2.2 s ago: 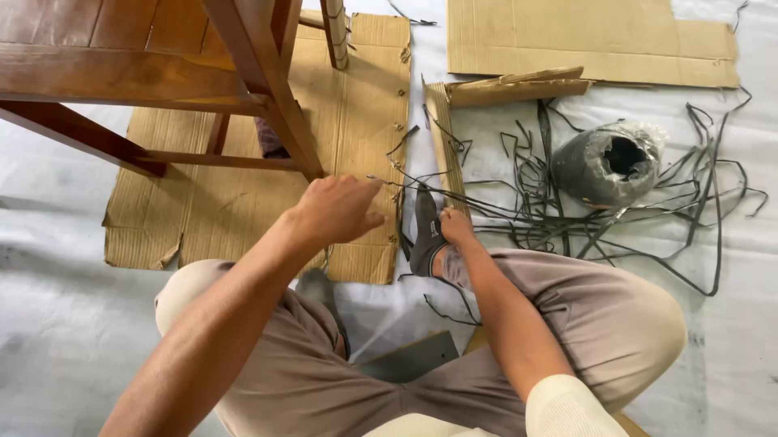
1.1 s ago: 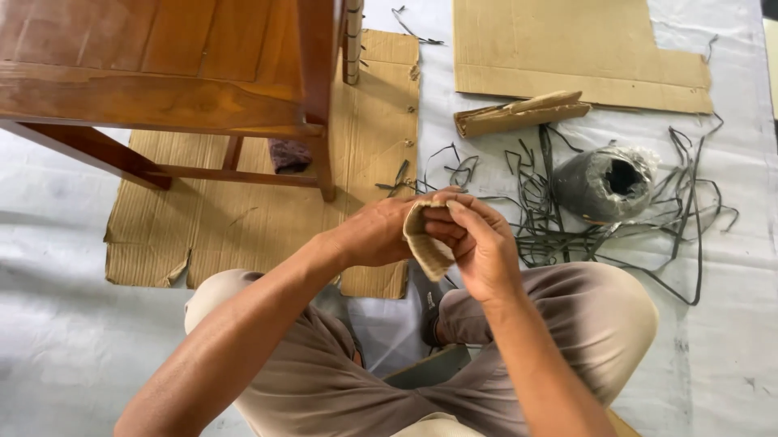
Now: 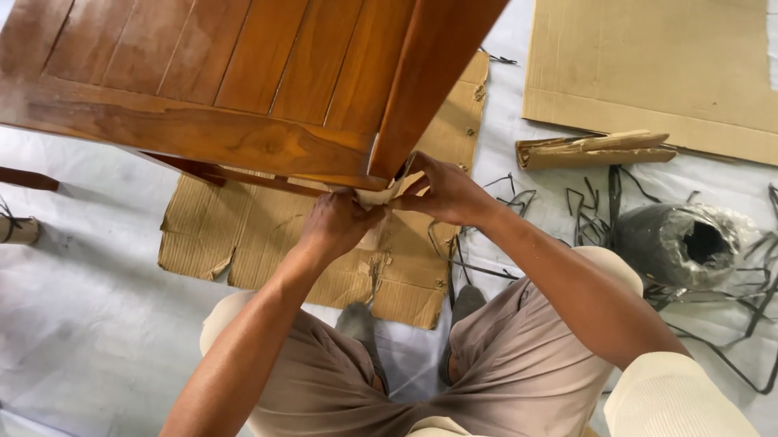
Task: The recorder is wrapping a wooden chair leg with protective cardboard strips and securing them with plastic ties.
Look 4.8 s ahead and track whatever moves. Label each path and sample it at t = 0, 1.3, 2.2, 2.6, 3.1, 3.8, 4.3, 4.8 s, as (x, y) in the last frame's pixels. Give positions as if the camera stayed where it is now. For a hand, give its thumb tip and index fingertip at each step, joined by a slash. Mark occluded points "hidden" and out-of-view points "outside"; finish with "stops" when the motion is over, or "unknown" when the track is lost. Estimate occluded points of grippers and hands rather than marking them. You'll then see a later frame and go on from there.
folded cardboard strip: (377, 206) (383, 197) (395, 222) stops
bunch of black plastic ties: (587, 216) (587, 216) (587, 216) (587, 216) (587, 216) (537, 215) (514, 237) (514, 245)
left hand: (384, 212)/(361, 209) (392, 185)/(371, 177) (428, 258)/(419, 248) (439, 250)/(438, 243) (460, 265)/(459, 259) (464, 271)/(462, 265) (457, 266)/(457, 259) (441, 276)/(438, 256)
right hand: (396, 204)/(397, 168) (477, 183)/(480, 173) (460, 228)/(471, 204) (490, 203)/(485, 192) (497, 236)/(505, 225) (519, 251)/(533, 238) (508, 244)/(516, 249) (514, 238)/(513, 229)

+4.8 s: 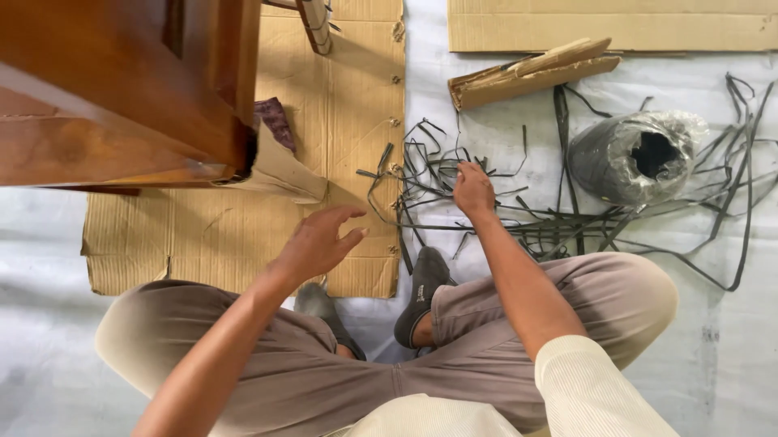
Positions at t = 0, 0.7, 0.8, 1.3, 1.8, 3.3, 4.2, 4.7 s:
short black plastic tie: (459, 168) (512, 158) (490, 142) (398, 179) (364, 195) (293, 177) (305, 170) (308, 173)
left hand: (366, 228)/(362, 208) (400, 224)/(400, 203) (397, 218)/(399, 198) (376, 196)/(378, 177) (348, 215)/(356, 211) (303, 168)/(288, 156) (282, 196)/(262, 165) (259, 169)/(265, 166)
right hand: (460, 173)/(459, 163) (539, 155)/(536, 158) (506, 137)/(499, 139) (416, 178)/(413, 174) (381, 182)/(386, 181) (293, 171)/(280, 160) (258, 202)/(261, 165) (263, 206)/(265, 169)

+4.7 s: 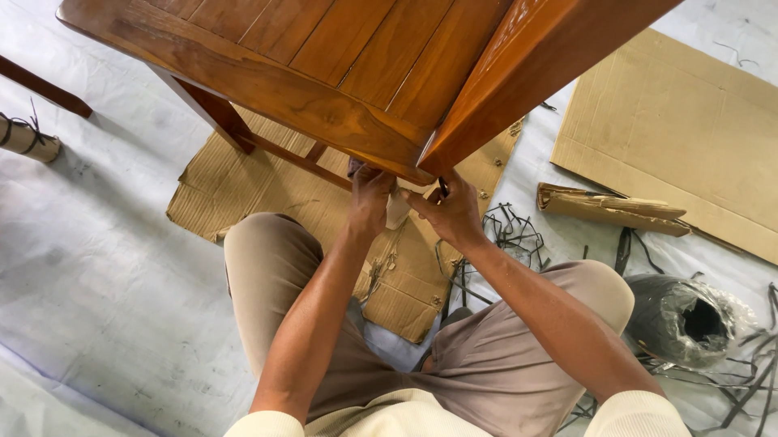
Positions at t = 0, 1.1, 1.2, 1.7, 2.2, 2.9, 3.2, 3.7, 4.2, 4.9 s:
short black plastic tie: (441, 187) (407, 188) (405, 191) (406, 194) (399, 202) (407, 191) (409, 191) (408, 198) (410, 195) (413, 192)
left hand: (397, 165)/(401, 165) (402, 192)/(404, 194) (403, 194)/(404, 192) (404, 202)/(401, 204) (412, 227)/(414, 225) (403, 208)/(398, 201) (404, 219)/(402, 213) (406, 214)/(402, 209) (396, 199)/(407, 198) (404, 210)/(406, 195)
right hand: (406, 194)/(418, 168) (422, 200)/(438, 174) (431, 199)/(439, 181) (420, 202)/(415, 200) (417, 202)/(413, 205) (416, 201)/(413, 203) (418, 207)/(418, 205) (417, 214)/(416, 205) (418, 212)/(421, 206) (421, 208)/(422, 200)

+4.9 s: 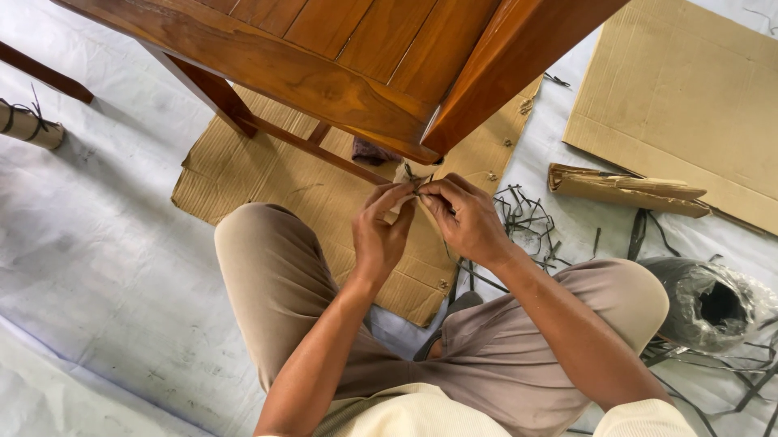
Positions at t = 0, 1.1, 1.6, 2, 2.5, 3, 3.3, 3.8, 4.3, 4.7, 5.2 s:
left hand: (408, 200)/(410, 184) (398, 192)/(396, 189) (400, 196)/(410, 179) (405, 205)/(413, 190) (413, 198)/(412, 192) (417, 189)/(421, 176) (421, 185)/(422, 176) (420, 186)/(421, 178) (419, 188)/(414, 179) (415, 193)/(414, 183) (411, 188)/(406, 180)
right hand: (426, 197)/(426, 190) (443, 168)/(446, 150) (449, 164)/(450, 156) (440, 197)/(433, 190) (421, 198)/(420, 186) (430, 192)/(431, 185) (436, 192)/(432, 185) (431, 191)/(431, 184) (428, 192)/(431, 184) (425, 198)/(425, 188) (438, 188)/(445, 184)

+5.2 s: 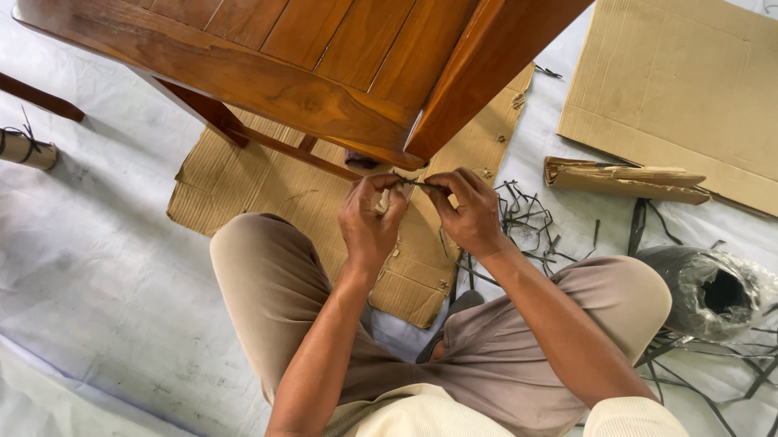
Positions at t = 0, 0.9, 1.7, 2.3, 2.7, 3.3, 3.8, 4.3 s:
short black plastic tie: hidden hidden (512, 225) (508, 215) (481, 239) (493, 210) (435, 211) (471, 142)
left hand: (398, 189)/(393, 180) (417, 202)/(414, 194) (473, 273)/(471, 264) (468, 271)/(468, 260) (480, 248)/(492, 216) (464, 211)/(460, 222) (437, 209)/(430, 212) (359, 148)/(354, 146)
right hand: (425, 187)/(432, 183) (480, 161)/(484, 163) (514, 235)/(518, 227) (512, 216)/(511, 209) (484, 242)/(480, 244) (531, 205)/(527, 199) (445, 213)/(442, 217) (456, 138)/(461, 140)

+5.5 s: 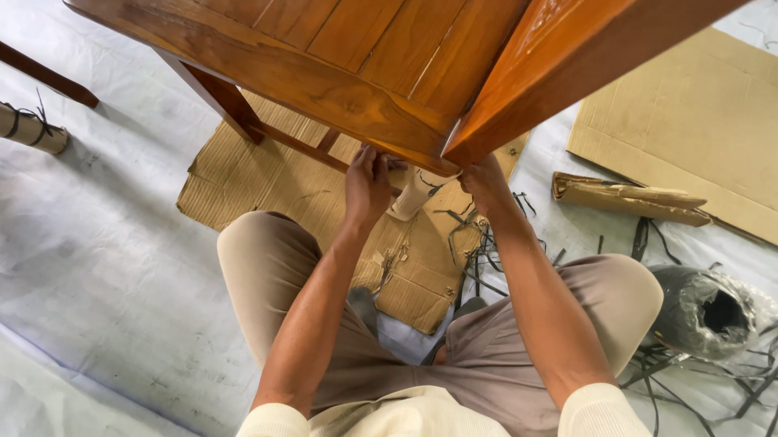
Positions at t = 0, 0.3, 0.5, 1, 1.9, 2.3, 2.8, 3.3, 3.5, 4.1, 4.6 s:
short black plastic tie: (460, 178) (450, 183) (447, 189) (427, 207) (425, 212) (427, 216) (421, 213) (420, 206) (418, 207) (422, 203) (422, 214)
left hand: (383, 160)/(391, 148) (400, 181)/(398, 185) (409, 191)/(408, 200) (415, 206)/(416, 206) (430, 223)/(428, 224) (428, 228)/(426, 223) (420, 226)/(419, 220) (421, 217)/(419, 223) (404, 202)/(413, 203) (418, 214)/(423, 209) (419, 225)/(414, 221)
right hand: (457, 165)/(455, 153) (457, 175)/(452, 185) (451, 189)/(444, 195) (427, 215)/(423, 220) (444, 213)/(445, 208) (429, 212)/(429, 203) (432, 216)/(428, 206) (430, 218)/(430, 211) (428, 215)/(430, 210) (434, 212)/(431, 208) (436, 217)/(440, 210)

